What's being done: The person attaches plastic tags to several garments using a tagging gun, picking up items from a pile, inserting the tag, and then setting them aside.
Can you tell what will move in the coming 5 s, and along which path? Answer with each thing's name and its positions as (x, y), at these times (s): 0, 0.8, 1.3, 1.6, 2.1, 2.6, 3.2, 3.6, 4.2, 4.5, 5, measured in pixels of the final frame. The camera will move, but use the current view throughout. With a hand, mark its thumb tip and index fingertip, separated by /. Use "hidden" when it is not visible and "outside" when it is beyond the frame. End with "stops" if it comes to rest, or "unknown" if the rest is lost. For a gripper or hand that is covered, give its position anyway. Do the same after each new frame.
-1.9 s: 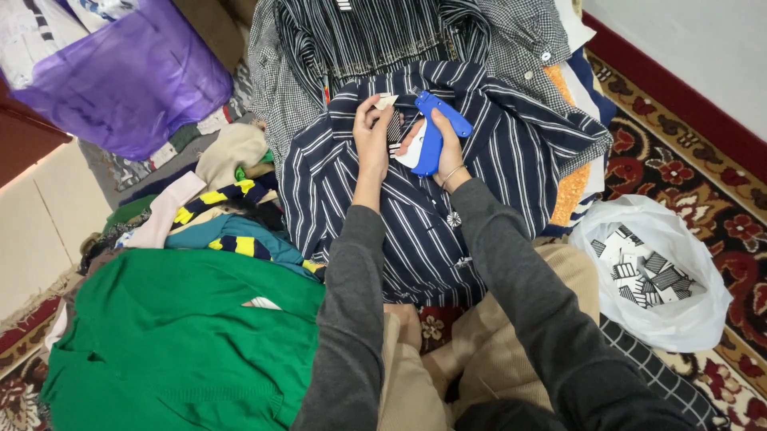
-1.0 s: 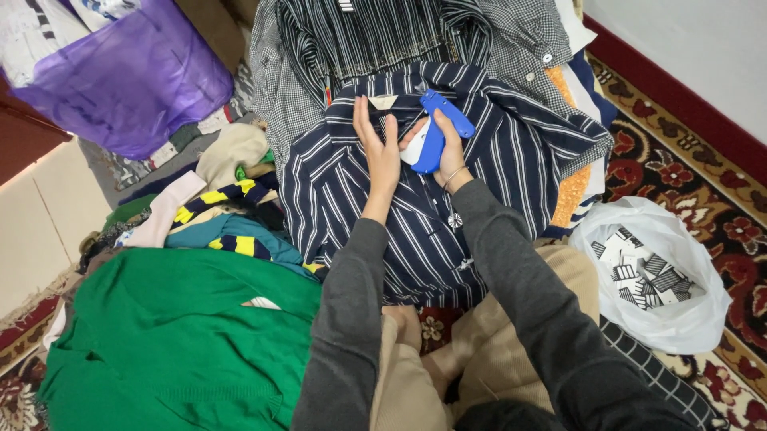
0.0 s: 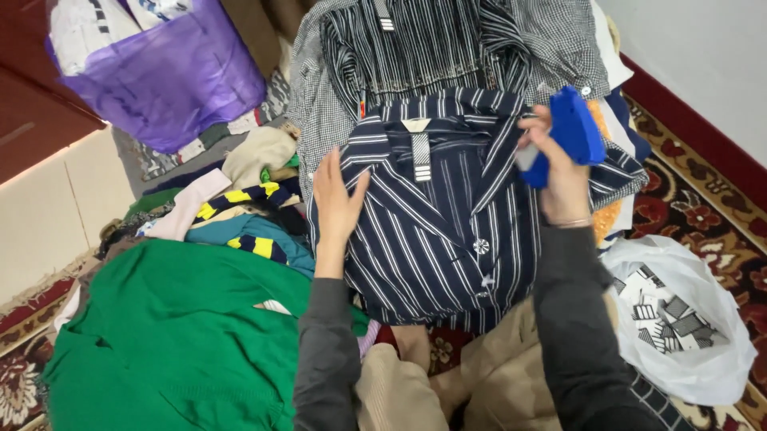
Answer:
blue tagging gun: (566, 134) (541, 124) (563, 108) (558, 105) (561, 118) (541, 117) (578, 26) (492, 74) outside (479, 8) outside
navy white-striped blazer: (455, 227) (462, 223) (460, 221) (460, 224) (462, 221) (464, 212) (461, 164) (455, 178) (457, 101) (452, 118) (450, 108)
left hand: (369, 175)/(335, 146) (343, 170)/(327, 163) (343, 171)/(329, 161) (345, 162)/(335, 150) (344, 164)/(337, 159) (336, 146)/(342, 141) (342, 108)/(340, 69) (365, 121)/(354, 79) (366, 27)/outside (375, 53)/(345, 15) (370, 31)/(343, 15)
right hand: (534, 130)/(541, 107) (522, 145)/(548, 123) (535, 123)/(546, 122) (526, 119)/(536, 106) (531, 138)/(533, 122) (520, 145)/(529, 126) (549, 47)/(572, 5) (491, 90)/(507, 52) outside (493, 19)/outside (490, 2)/outside

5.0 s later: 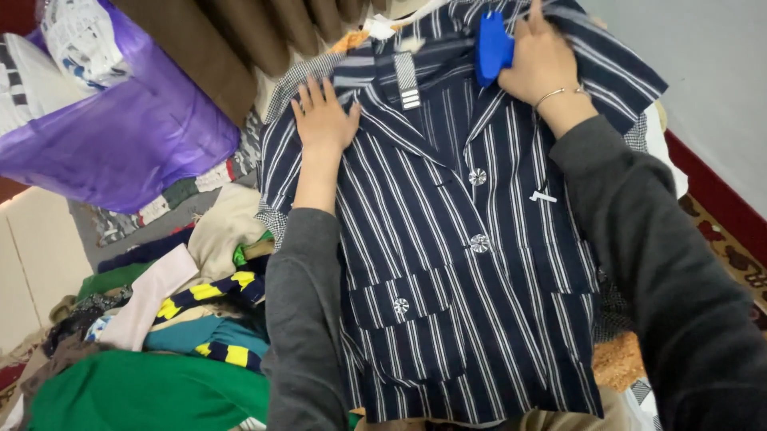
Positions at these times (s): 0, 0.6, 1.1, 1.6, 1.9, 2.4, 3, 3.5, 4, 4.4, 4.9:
blue tagging gun: (493, 48) (496, 87) (490, 206) (471, 172) (457, 177) (457, 158) (472, 176) (476, 180) (474, 183) (475, 186) (463, 194)
navy white-striped blazer: (455, 210) (453, 214) (452, 218) (444, 218) (441, 222) stops
left hand: (357, 101)/(323, 77) (436, 154)/(408, 122) (467, 231)/(442, 201) (441, 202)/(430, 201) (435, 200)/(429, 202) (424, 194)/(419, 186) (433, 197)/(425, 187) (437, 203)/(435, 185) (443, 205)/(437, 189) stops
right hand: (506, 72)/(517, 42) (502, 93)/(510, 81) (515, 226)/(503, 189) (476, 191)/(487, 167) (471, 196)/(472, 171) (438, 185)/(447, 174) (451, 192)/(452, 181) (449, 194)/(452, 186) (450, 195)/(455, 188) (449, 196)/(451, 189) (444, 202)/(446, 195)

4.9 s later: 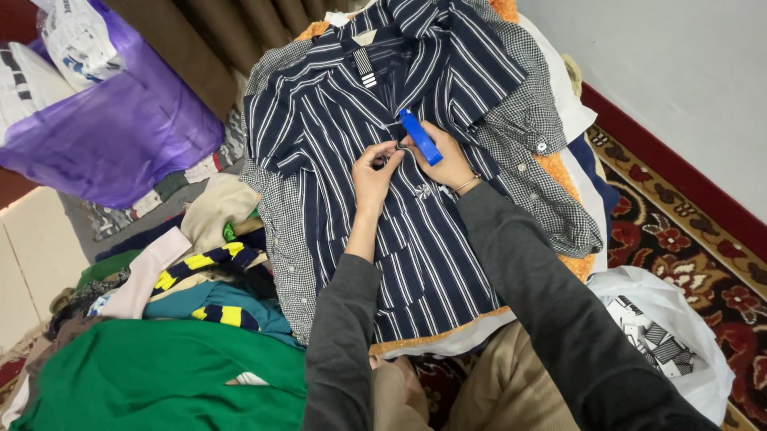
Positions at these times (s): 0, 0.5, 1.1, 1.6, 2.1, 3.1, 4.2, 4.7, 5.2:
left hand: (406, 153)/(396, 141) (402, 152)/(396, 141) (401, 155)/(390, 133) (405, 154)/(390, 134) (404, 154)/(393, 145) (402, 158)/(387, 140) (404, 152)/(390, 139) (400, 151)/(383, 145) (395, 149)/(375, 153)

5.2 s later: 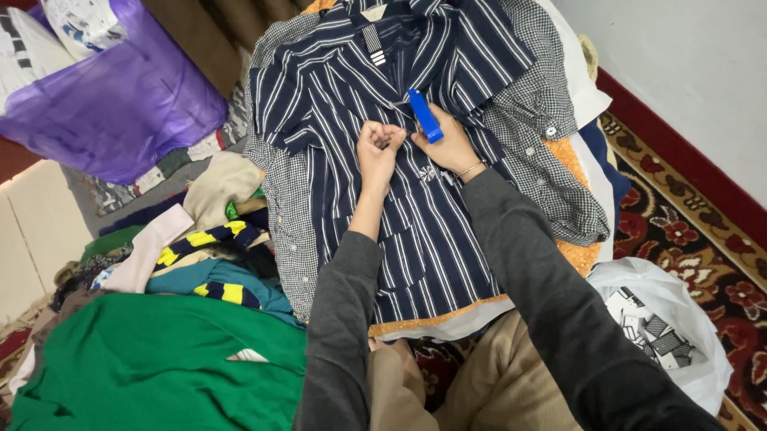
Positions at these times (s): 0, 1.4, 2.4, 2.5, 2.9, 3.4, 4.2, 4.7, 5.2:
blue tagging gun: (424, 115) (419, 119) (532, 97) (542, 95) (556, 128) (565, 138) (553, 74) (522, 136) (504, 175)
left hand: (405, 131)/(385, 134) (402, 129)/(381, 138) (431, 149)/(380, 110) (434, 149)/(385, 108) (436, 161)/(411, 125) (380, 178)/(352, 151) (365, 135)/(339, 108) (404, 178)/(379, 150) (403, 199)/(376, 175)
right hand: (413, 137)/(417, 125) (409, 139)/(417, 120) (507, 87)/(516, 82) (527, 84)/(526, 88) (551, 115)/(542, 116) (554, 128)/(547, 123) (546, 52)/(538, 60) (492, 169)/(511, 151) (511, 195)/(514, 175)

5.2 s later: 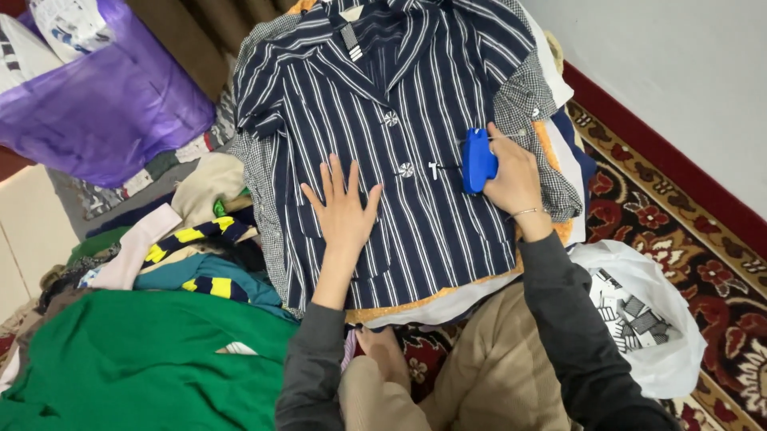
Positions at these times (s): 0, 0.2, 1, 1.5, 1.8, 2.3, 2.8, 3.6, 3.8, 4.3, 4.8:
blue tagging gun: (478, 160) (480, 163) (479, 141) (365, 268) (236, 363) (230, 387) (245, 367) (242, 374) (237, 377) (232, 392) (240, 383)
green cardigan: (150, 365) (150, 365) (150, 365) (150, 365) (150, 365) (150, 365) (150, 365) (150, 365) outside (146, 426) (144, 417)
left hand: (381, 186)/(355, 163) (370, 197)/(352, 173) (354, 236)/(325, 212) (202, 369)/(154, 381) outside outside outside outside outside outside outside
right hand: (486, 180)/(488, 160) (483, 180)/(488, 161) (462, 152)/(484, 143) (337, 276)/(333, 257) (214, 388)/(209, 364) (229, 417)/(234, 393) (249, 393)/(249, 375) (248, 402)/(242, 379) (242, 407)/(234, 387) (228, 419)/(214, 394) (225, 403)/(214, 388)

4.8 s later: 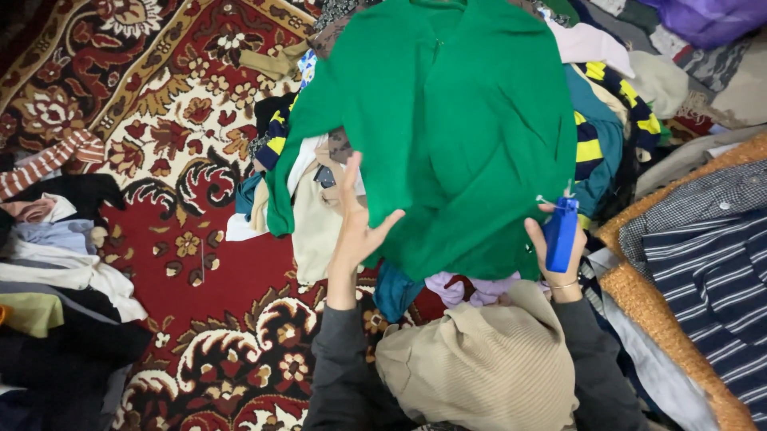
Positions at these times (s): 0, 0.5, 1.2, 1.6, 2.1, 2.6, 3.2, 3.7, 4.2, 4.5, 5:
blue tagging gun: (561, 233) (587, 247) (611, 256) (622, 224) (516, 236) (583, 194) (530, 179) (533, 186) (564, 188) (583, 206) (651, 244)
green cardigan: (446, 138) (455, 139) (456, 182) (452, 181) (447, 179) (451, 177) (446, 182) (450, 188) (472, 194) (497, 203) (537, 221)
left hand: (399, 207)/(396, 194) (431, 232)/(428, 213) (439, 238)/(407, 241) (413, 202)/(386, 216) (389, 195)/(371, 185) (379, 181)/(342, 157) (381, 199)/(356, 169) (379, 197)/(360, 181) (422, 198)/(408, 193) (483, 210)/(470, 199) (516, 209)/(510, 193)
right hand: (525, 222)/(542, 208) (554, 218)/(584, 201) (587, 279)/(572, 239) (584, 243)/(581, 191) (532, 248)/(527, 231) (548, 191)/(576, 174) (517, 189)/(536, 176) (521, 188)/(539, 185) (536, 197)/(547, 192) (546, 208)/(558, 200) (635, 230)/(624, 216)

